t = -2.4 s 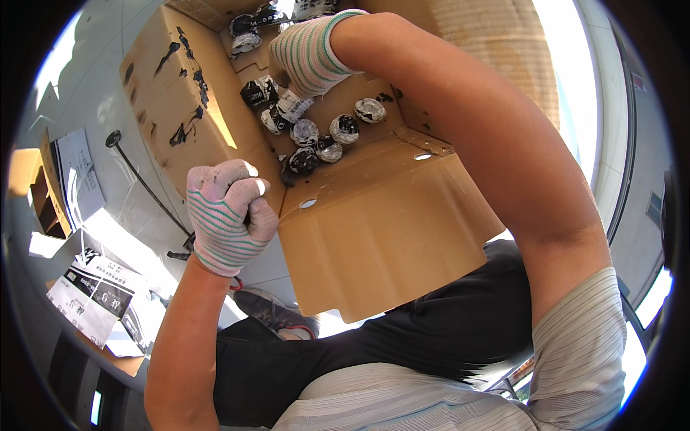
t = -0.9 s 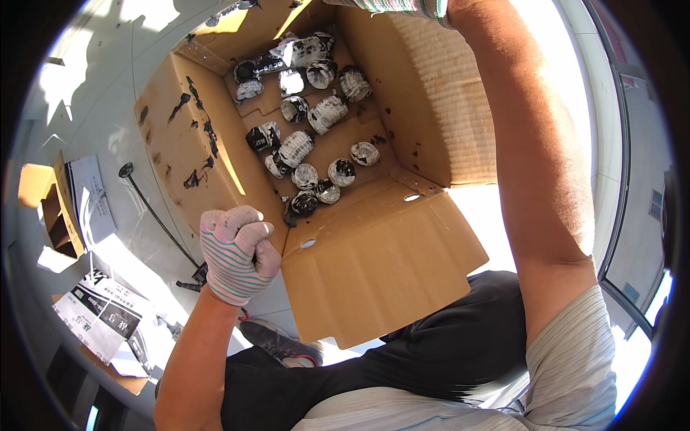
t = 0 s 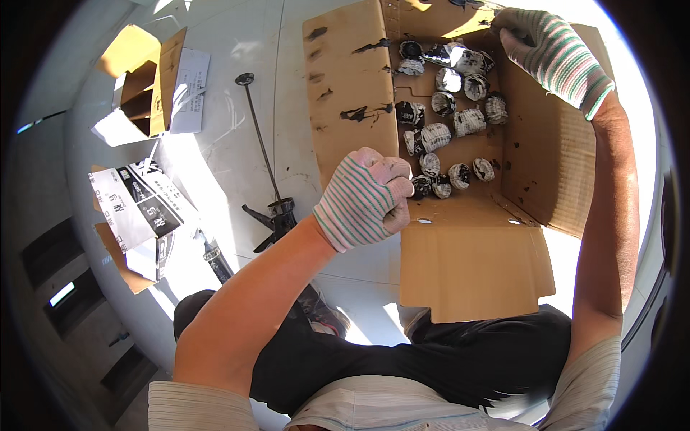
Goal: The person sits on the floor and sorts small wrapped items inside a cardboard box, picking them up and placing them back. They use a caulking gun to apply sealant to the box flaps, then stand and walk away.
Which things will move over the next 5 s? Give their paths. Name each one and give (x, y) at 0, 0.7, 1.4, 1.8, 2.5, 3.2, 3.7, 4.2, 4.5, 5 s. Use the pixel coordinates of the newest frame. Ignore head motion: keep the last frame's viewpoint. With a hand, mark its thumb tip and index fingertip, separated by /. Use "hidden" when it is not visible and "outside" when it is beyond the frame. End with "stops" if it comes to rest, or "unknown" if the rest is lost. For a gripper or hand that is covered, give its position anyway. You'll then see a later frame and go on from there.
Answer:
black caulking gun barrel with nozzle: (221, 268) (221, 268) (234, 286) (236, 282) (247, 285) (237, 255) (224, 255) (189, 241) (180, 238) (207, 239)
left hand: (388, 202)/(400, 195) (194, 179)/(203, 165) (241, 282)/(228, 281) (244, 278)/(232, 278) (260, 289)/(251, 288) (253, 273)/(242, 268) (246, 275)/(239, 271) (209, 266)/(206, 255) (198, 265)/(193, 242) (216, 281)/(209, 244)

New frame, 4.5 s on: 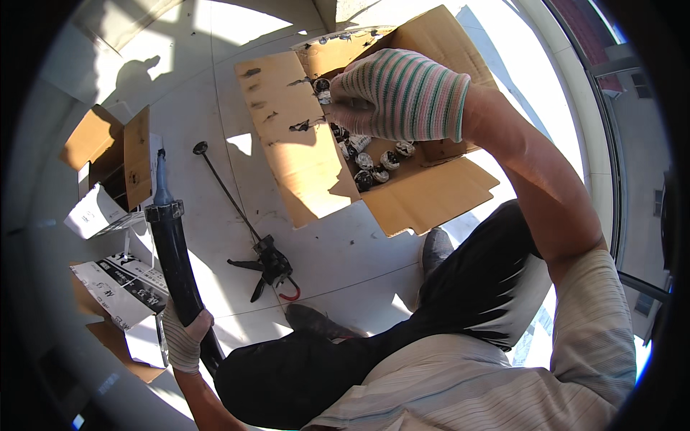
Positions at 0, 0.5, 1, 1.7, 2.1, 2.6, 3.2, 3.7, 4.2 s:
black caulking gun barrel with nozzle: (183, 286) (220, 248) (255, 182) (478, 52) (515, 117) (551, 147) (551, 170) (535, 202) (527, 213)
left hand: (206, 312)/(194, 296) (234, 294)/(216, 269) (275, 181)/(253, 180) (444, 211)/(421, 165) (436, 231)/(438, 185) (433, 235)/(434, 188) unknown
right hand: (338, 116)/(352, 110) (336, 170)/(367, 160) (229, 101)/(248, 122) (390, 16)/(396, 8) (519, 127)/(507, 98) (542, 146)/(520, 112) (528, 175)/(527, 156) (524, 194)/(518, 197) (523, 200)/(517, 221)

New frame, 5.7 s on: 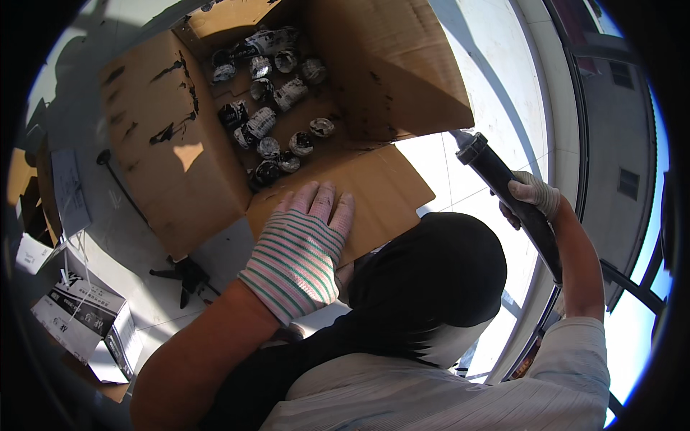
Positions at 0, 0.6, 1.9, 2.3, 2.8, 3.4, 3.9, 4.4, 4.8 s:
black caulking gun barrel with nozzle: (520, 199) (499, 193) (521, 194) (514, 125) hidden (63, 303) (58, 288) (76, 310) (104, 374)
caulking gun handle with plunger rod: (183, 266) (183, 266) (183, 266) (183, 266) (183, 266) (183, 266) (183, 266) (171, 252) (167, 300)
left hand: (339, 262)/(342, 192) (335, 260)/(336, 196) (347, 258)/(340, 193) (391, 249)/(350, 173) (25, 169)/(94, 100) (38, 285)/(52, 274) (50, 273)/(65, 265) (85, 312)/(93, 304) (123, 391)/(128, 378)
right hand: (511, 186)/(501, 196) (483, 214)/(488, 189) (510, 212)/(513, 198) (494, 157)/(495, 109) unknown

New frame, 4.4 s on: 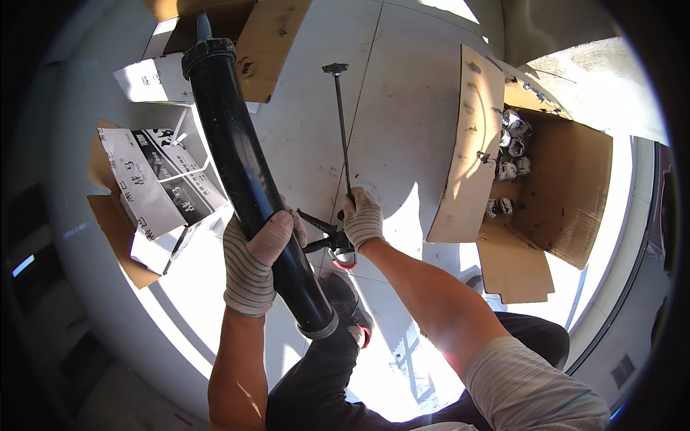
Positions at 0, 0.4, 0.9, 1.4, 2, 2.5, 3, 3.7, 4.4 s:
black caulking gun barrel with nozzle: (252, 194) (151, 349) hidden hidden hidden hidden outside hidden (42, 223)
caulking gun handle with plunger rod: (351, 207) (359, 253) (274, 423) hidden hidden hidden hidden (27, 253) (65, 216)
left hand: (286, 211)/(283, 205) (282, 324)/(278, 307) outside unknown
right hand: (346, 199)/(350, 195) (357, 252)/(358, 248) (305, 390)/(301, 391) unknown

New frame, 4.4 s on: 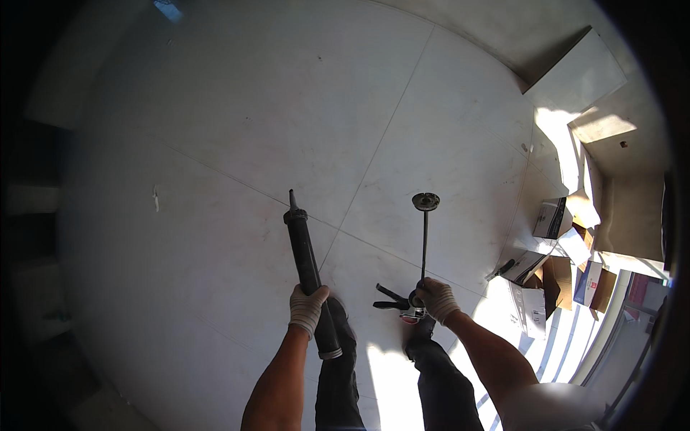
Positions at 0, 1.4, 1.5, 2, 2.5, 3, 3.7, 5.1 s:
black caulking gun barrel with nozzle: (309, 280) (310, 253) (311, 252) (309, 246) stops
caulking gun handle with plunger rod: (422, 289) (385, 261) stops
left hand: (325, 288)/(317, 288) (313, 267)/(298, 263) (312, 270)/(294, 265) (322, 325)/(318, 325) (401, 365)/(395, 359) unknown
right hand: (417, 291)/(419, 292) (386, 253)/(386, 250) (389, 257)/(392, 251) (401, 327)/(399, 329) (411, 362)/(414, 359) (513, 346)/(510, 360) (435, 283)/(437, 300) (264, 27)/(252, 42)

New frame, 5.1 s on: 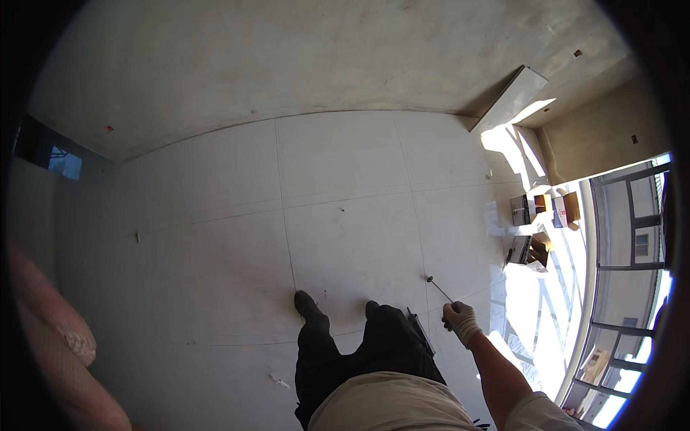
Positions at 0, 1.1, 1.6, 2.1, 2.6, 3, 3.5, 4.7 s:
left hand: (303, 333)/(300, 310) (412, 77)/(406, 77) (335, 161)/(325, 164) (345, 62)/(365, 76) (445, 59)/(454, 74) (479, 103)/(476, 107) (404, 102)/(399, 108) (513, 108)/(510, 110)
right hand: (448, 306)/(446, 315) (480, 256)/(476, 264) (449, 241)/(445, 249) (436, 165)/(429, 174) (482, 152)/(475, 160) (512, 233)/(511, 229) (514, 236)/(513, 232) (563, 231)/(561, 231)

